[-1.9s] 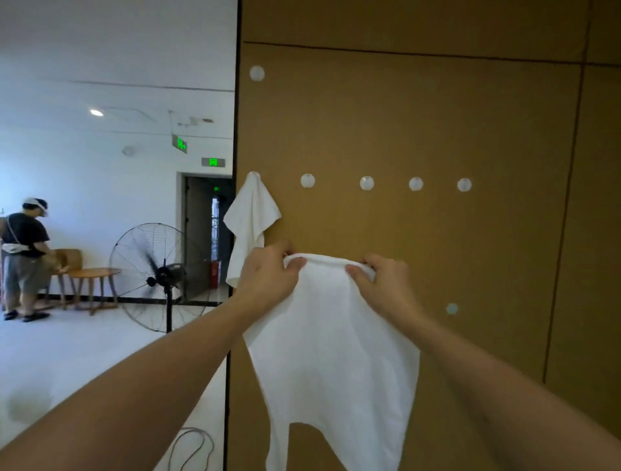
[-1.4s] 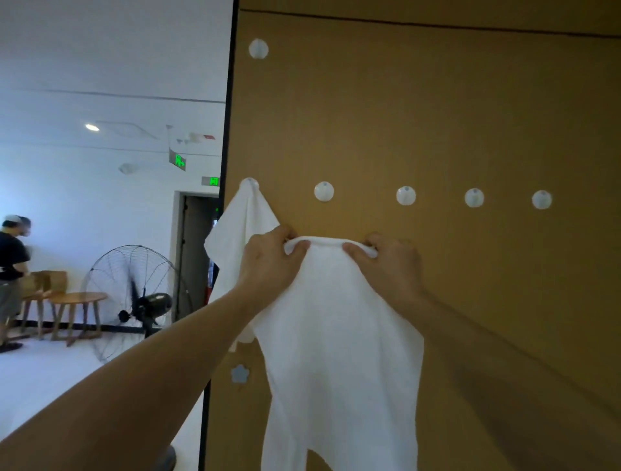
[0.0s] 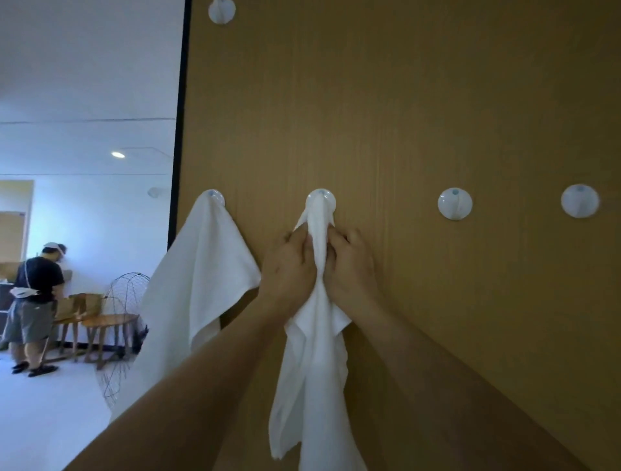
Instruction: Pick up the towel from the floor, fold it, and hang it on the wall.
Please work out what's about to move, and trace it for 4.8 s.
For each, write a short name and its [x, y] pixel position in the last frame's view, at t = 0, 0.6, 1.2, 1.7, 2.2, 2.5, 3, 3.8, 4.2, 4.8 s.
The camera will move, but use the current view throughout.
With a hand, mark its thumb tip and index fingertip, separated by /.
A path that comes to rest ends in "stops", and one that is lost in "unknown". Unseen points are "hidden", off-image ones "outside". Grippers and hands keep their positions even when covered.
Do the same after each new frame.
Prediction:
white towel: [318, 340] [257, 353] [194, 384] hidden hidden hidden hidden hidden hidden hidden
left hand: [304, 233]/[311, 244] [272, 298]/[278, 283] unknown
right hand: [325, 245]/[315, 242] [322, 299]/[352, 298] unknown

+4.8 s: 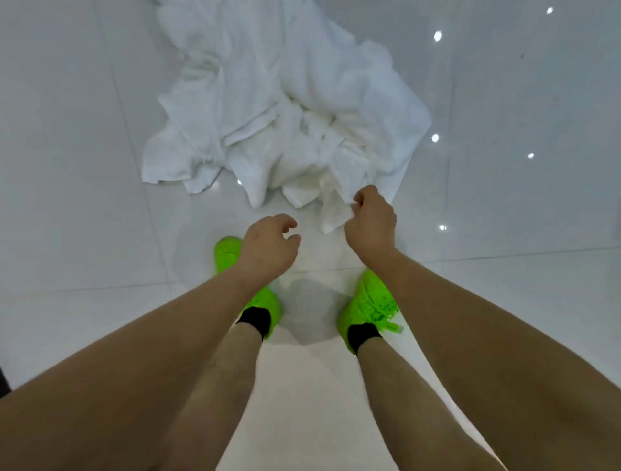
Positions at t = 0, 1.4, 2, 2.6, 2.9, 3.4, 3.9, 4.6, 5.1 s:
white towel: [344, 185] hidden hidden hidden hidden hidden hidden outside outside

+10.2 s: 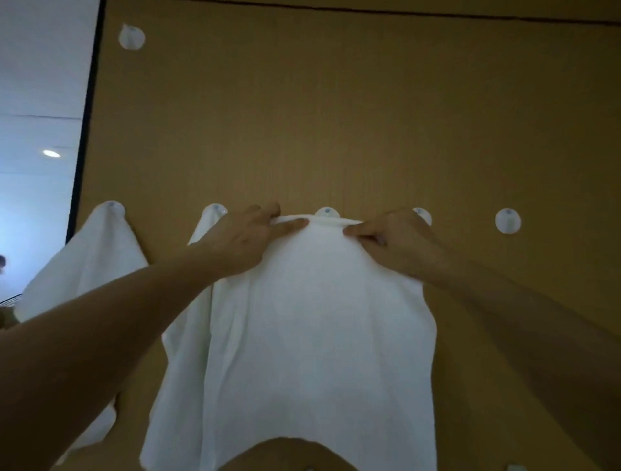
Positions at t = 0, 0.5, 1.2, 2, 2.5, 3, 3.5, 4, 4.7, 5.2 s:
white towel: [323, 335] [325, 344] [324, 323] [330, 345] [284, 345] [256, 315] hidden hidden hidden hidden
left hand: [260, 237]/[304, 213] [288, 249]/[304, 225] [301, 243]/[312, 216] [320, 262]/[323, 257] [286, 299]/[295, 276] [308, 343]/[334, 300] unknown
right hand: [362, 236]/[345, 229] [358, 246]/[346, 243] [347, 240]/[337, 245] [323, 259]/[330, 265] [330, 329]/[349, 293] [376, 409]/[408, 334] unknown

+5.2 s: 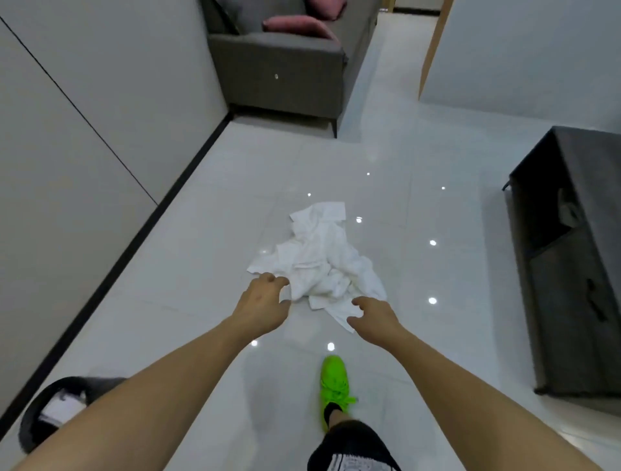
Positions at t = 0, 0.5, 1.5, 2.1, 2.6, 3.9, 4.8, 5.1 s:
white towel: hidden [301, 239] [301, 264] [348, 206] [550, 128] outside outside outside
left hand: [287, 299]/[285, 278] [277, 269]/[274, 263] [273, 284]/[274, 282] [362, 181]/[358, 185] outside/[619, 57] outside outside outside
right hand: [350, 318]/[356, 305] [314, 278]/[318, 279] [296, 283]/[294, 285] [371, 183]/[366, 188] outside/[620, 100] outside outside outside

